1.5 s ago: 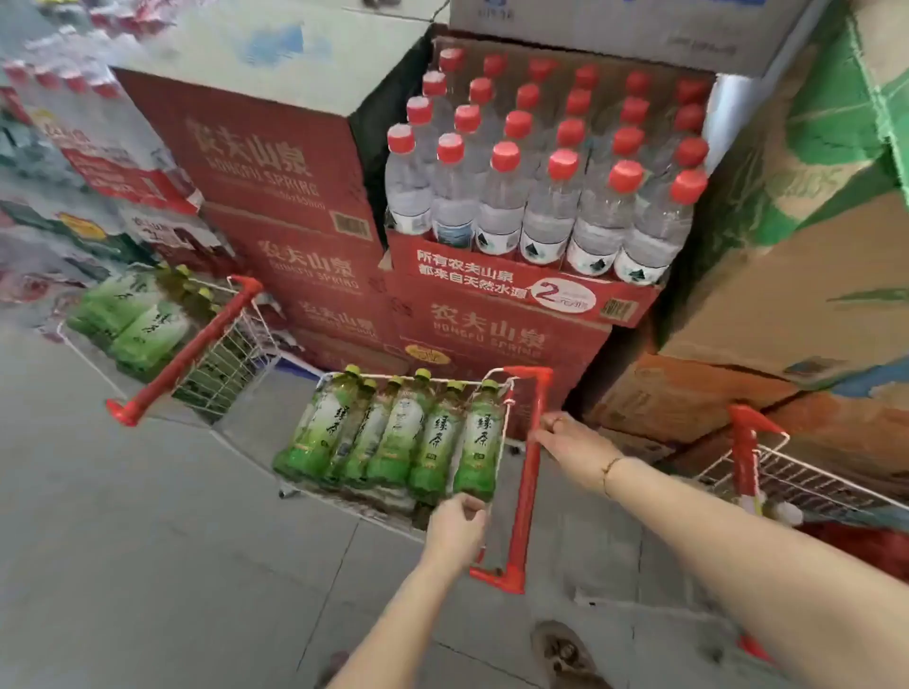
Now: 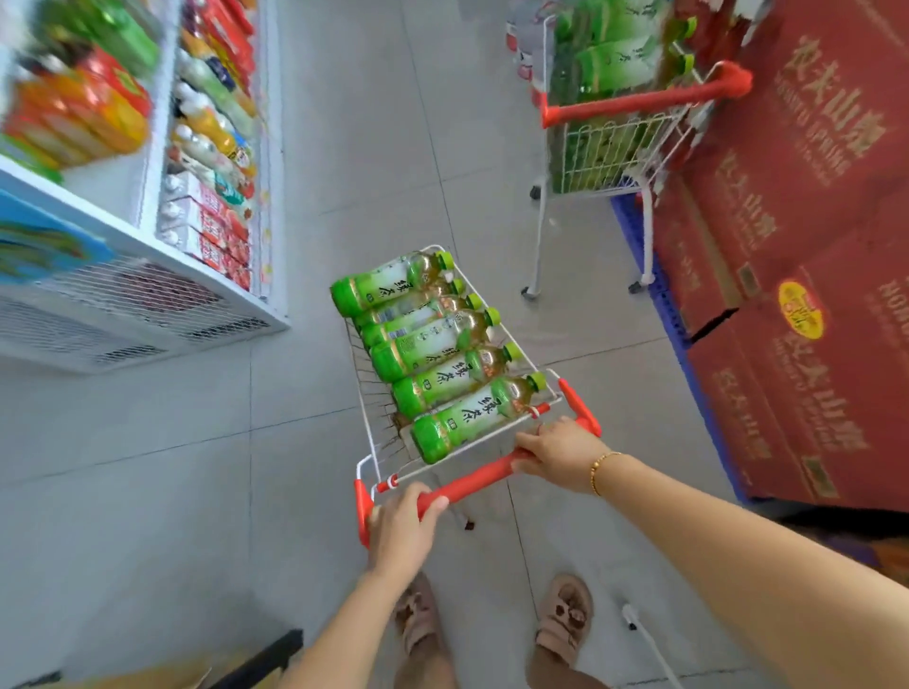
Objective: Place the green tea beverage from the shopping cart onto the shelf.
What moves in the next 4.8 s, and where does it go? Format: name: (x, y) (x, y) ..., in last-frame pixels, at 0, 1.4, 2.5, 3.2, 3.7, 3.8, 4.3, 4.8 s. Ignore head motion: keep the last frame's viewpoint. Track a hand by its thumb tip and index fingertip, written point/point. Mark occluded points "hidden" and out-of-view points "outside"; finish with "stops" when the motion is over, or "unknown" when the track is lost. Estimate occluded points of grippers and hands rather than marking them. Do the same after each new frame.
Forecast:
small shopping cart with red handle: (454, 398) (299, 158) (258, 30) outside outside outside outside outside
green tea bottle: (476, 416) (476, 416) (476, 416) (476, 416) (476, 416) (476, 416) (476, 416) outside
left hand: (442, 494)/(433, 497) (274, 191)/(272, 201) (235, 47)/(234, 55) outside outside outside outside outside
right hand: (512, 459)/(523, 451) (318, 170)/(337, 176) (269, 28)/(287, 39) outside outside outside outside outside

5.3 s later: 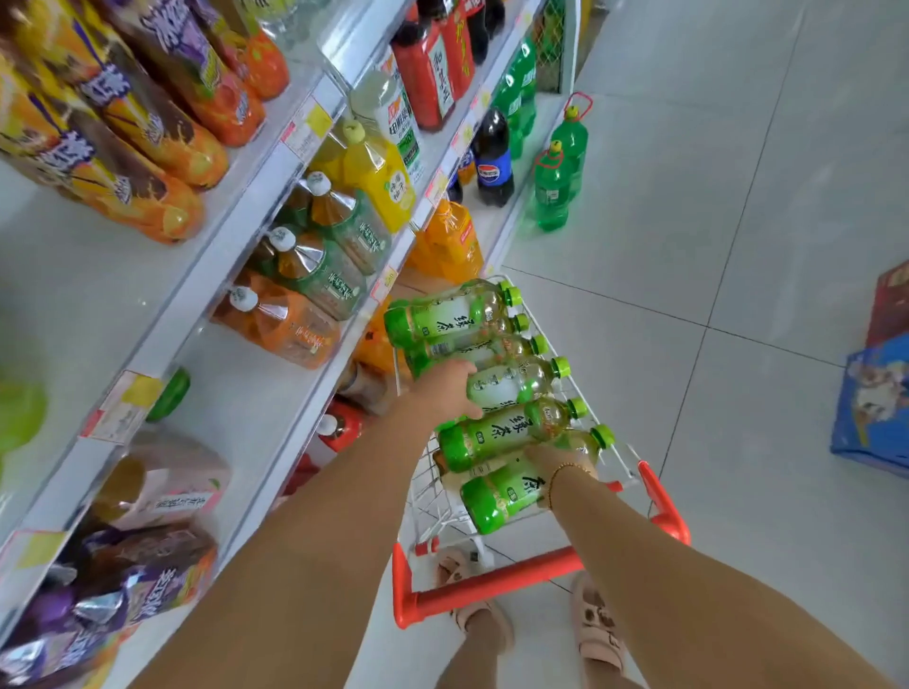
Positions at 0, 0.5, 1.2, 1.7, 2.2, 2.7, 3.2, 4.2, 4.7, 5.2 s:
green tea bottle: (533, 480) (505, 428) outside outside outside outside outside outside stops
green tea bottle: (497, 386) (415, 342) outside outside outside outside outside outside outside outside
green tea bottle: (508, 430) (508, 430) (508, 430) (508, 430) (508, 430) (508, 430) (508, 430) (508, 430) (508, 430) (533, 433)
left hand: (480, 413)/(471, 366) (432, 411)/(414, 371) outside (33, 338)/outside (25, 315)/(21, 346) (31, 337)/(19, 354) (59, 309)/(10, 311) (103, 355)/(91, 343) (114, 365)/(119, 362) (496, 445)/(481, 406)
right hand: (524, 441)/(538, 462) (484, 420)/(535, 404) outside outside outside outside outside/(1, 271) outside (119, 295)/(140, 299) (522, 358)/(521, 342)

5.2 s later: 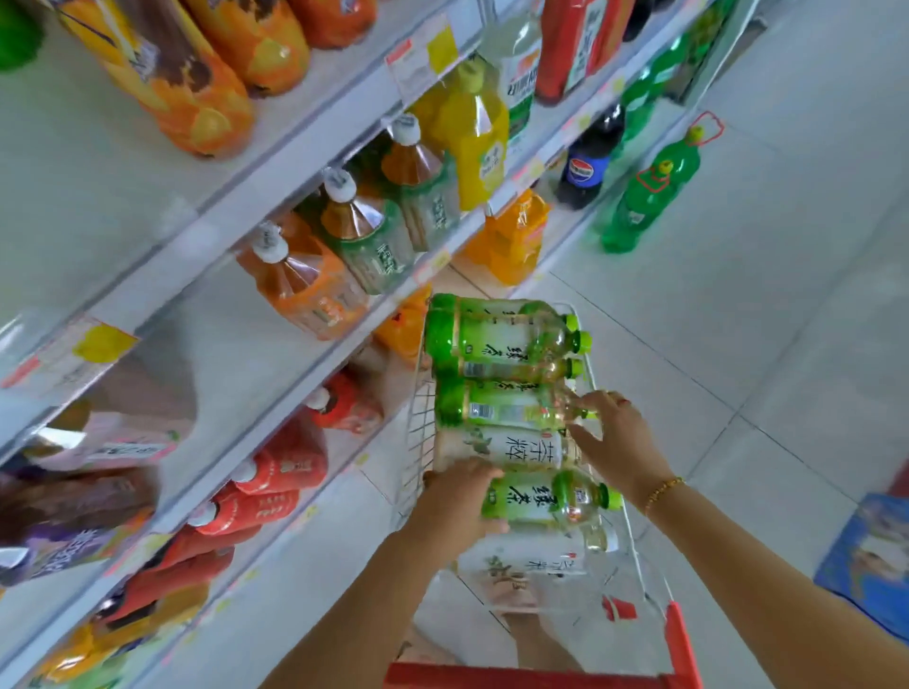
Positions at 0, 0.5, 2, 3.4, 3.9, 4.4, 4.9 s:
green tea bottle: (544, 497) (477, 477) outside outside outside outside outside
green tea bottle: (508, 405) (508, 403) outside outside outside outside outside
left hand: (510, 517)/(504, 459) (448, 528)/(435, 476) outside outside outside outside outside
right hand: (573, 426)/(575, 403) (559, 422)/(555, 428) outside (62, 179)/(31, 158) (99, 182)/outside (49, 141)/(39, 25) (20, 98)/(64, 12)

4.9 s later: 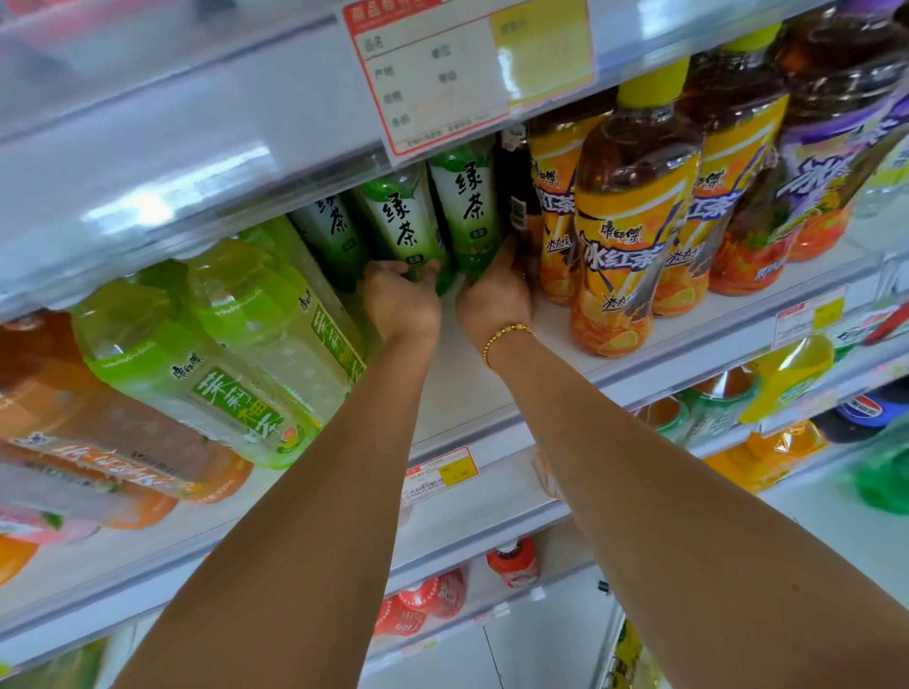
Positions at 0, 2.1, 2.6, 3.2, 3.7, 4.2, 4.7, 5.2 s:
green tea bottle: hidden (718, 564) (729, 587) (409, 285) (378, 268) (387, 257) (381, 266) (367, 266)
green tea bottle: hidden (761, 634) outside (617, 303) (512, 262) (502, 260) (500, 254) (503, 252)
left hand: (435, 263)/(400, 268) (707, 604)/(659, 545) (672, 618)/(615, 514) (458, 316)/(386, 316) (419, 327)/(381, 331) (443, 286)/(379, 310) (434, 332)/(391, 326) (401, 338)/(389, 326)
right hand: (470, 275)/(520, 230) (753, 597)/(744, 602) (780, 633)/outside (555, 348)/(659, 203) (474, 284)/(542, 177) (491, 332)/(530, 275) (494, 328)/(534, 265) (492, 329)/(536, 262)

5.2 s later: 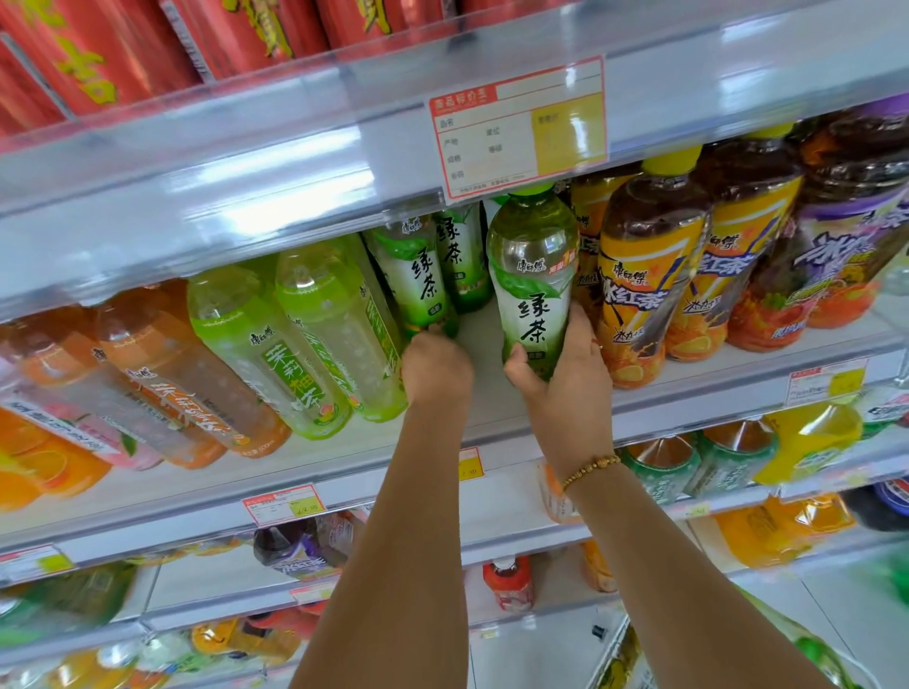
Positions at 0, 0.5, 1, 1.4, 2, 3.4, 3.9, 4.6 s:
green tea bottle: (415, 277) (405, 275) (399, 270) stops
green tea bottle: (534, 281) (536, 279) (536, 276) (534, 273) (529, 256) stops
green tea bottle: (808, 657) (808, 657) (808, 657) (808, 657) (808, 657) (693, 511) (469, 291) (460, 271)
left hand: (434, 344)/(426, 332) (487, 351)/(429, 315) (456, 343)/(429, 305) (554, 338)/(520, 302) (562, 334)/(544, 329) (726, 580)/(654, 492) (518, 305)/(452, 286) (513, 403)/(507, 406)
right hand: (514, 347)/(564, 294) (517, 344)/(564, 290) (521, 330)/(581, 288) (566, 409)/(564, 373) (618, 472)/(609, 436) (786, 566)/(753, 537) (594, 450)/(594, 376) (660, 499)/(639, 450)

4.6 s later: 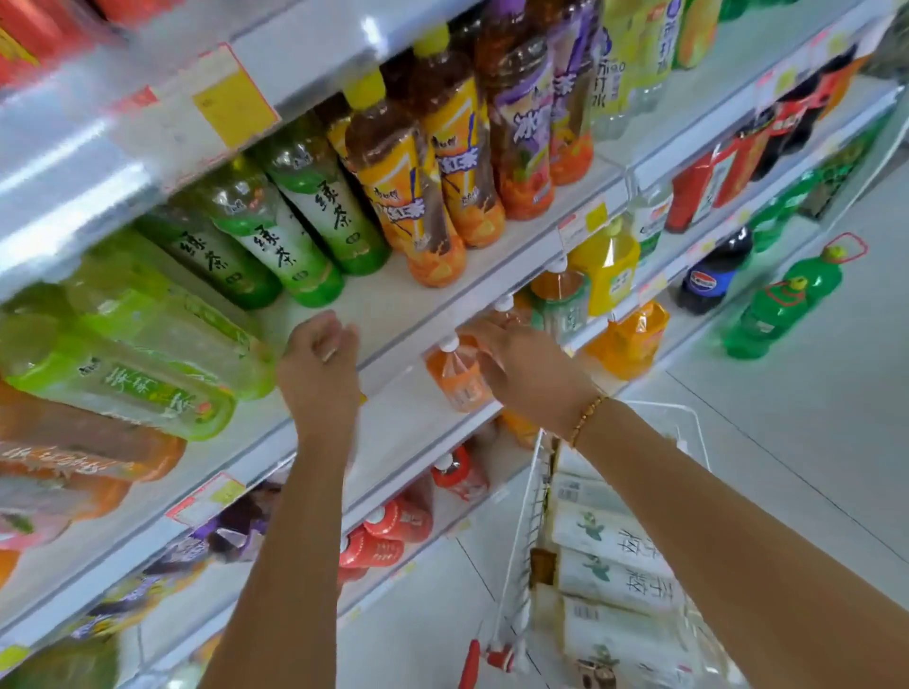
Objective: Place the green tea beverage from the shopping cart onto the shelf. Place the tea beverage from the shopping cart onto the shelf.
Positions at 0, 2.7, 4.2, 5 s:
white-label tea bottle: (611, 537) (409, 500) hidden hidden
white-label tea bottle: (618, 582) (616, 515) hidden hidden
left hand: (352, 328)/(349, 333) (433, 572)/(411, 511) unknown
right hand: (480, 350)/(459, 322) (595, 488)/(596, 514) unknown

